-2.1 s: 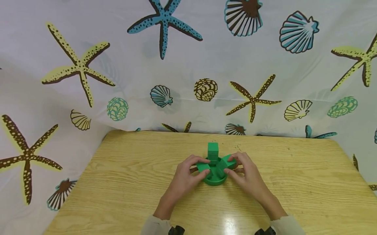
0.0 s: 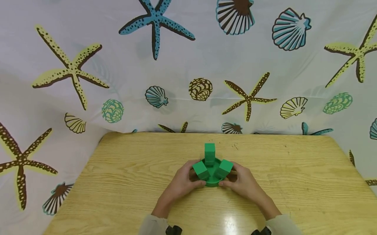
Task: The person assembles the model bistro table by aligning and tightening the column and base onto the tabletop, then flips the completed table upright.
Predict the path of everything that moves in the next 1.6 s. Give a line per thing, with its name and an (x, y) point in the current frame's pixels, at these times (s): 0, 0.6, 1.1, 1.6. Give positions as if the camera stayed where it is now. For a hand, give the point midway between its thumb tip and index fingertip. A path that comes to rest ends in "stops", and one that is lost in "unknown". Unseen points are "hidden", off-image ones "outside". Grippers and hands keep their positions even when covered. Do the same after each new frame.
green round model table with three legs: (211, 170) (214, 162) (215, 155) hidden
left hand: (193, 165) (193, 158) (194, 153) unknown
right hand: (207, 168) (212, 161) (215, 158) unknown

